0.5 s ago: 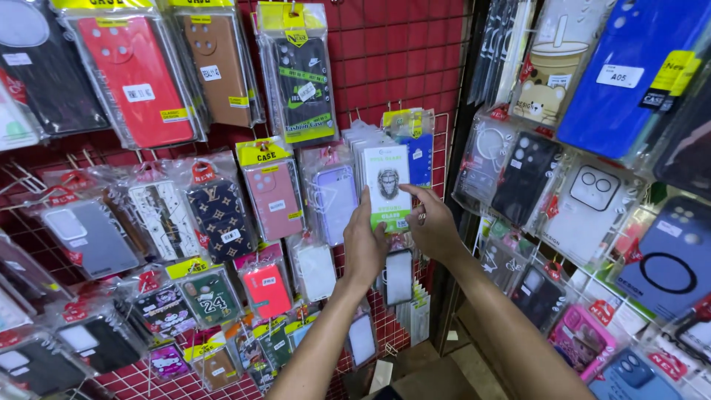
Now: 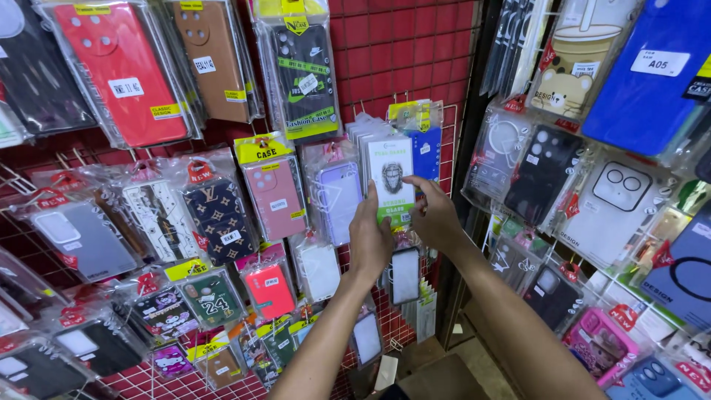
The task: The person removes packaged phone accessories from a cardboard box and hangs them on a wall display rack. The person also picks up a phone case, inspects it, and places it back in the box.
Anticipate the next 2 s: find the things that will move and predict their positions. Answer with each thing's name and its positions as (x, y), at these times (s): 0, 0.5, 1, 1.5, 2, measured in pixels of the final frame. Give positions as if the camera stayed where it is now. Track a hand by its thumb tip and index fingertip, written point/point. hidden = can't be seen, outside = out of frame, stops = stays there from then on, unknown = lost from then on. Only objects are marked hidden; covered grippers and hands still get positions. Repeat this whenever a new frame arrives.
white and green screen protector package: (392, 181) (397, 179) (397, 177) (410, 179) hidden
left hand: (384, 221)/(369, 180) (391, 220)/(373, 179) (407, 250)/(376, 208) (443, 314)/(416, 268) outside
right hand: (415, 211)/(405, 178) (418, 208)/(409, 176) (404, 216)/(409, 177) (449, 289)/(450, 255) outside

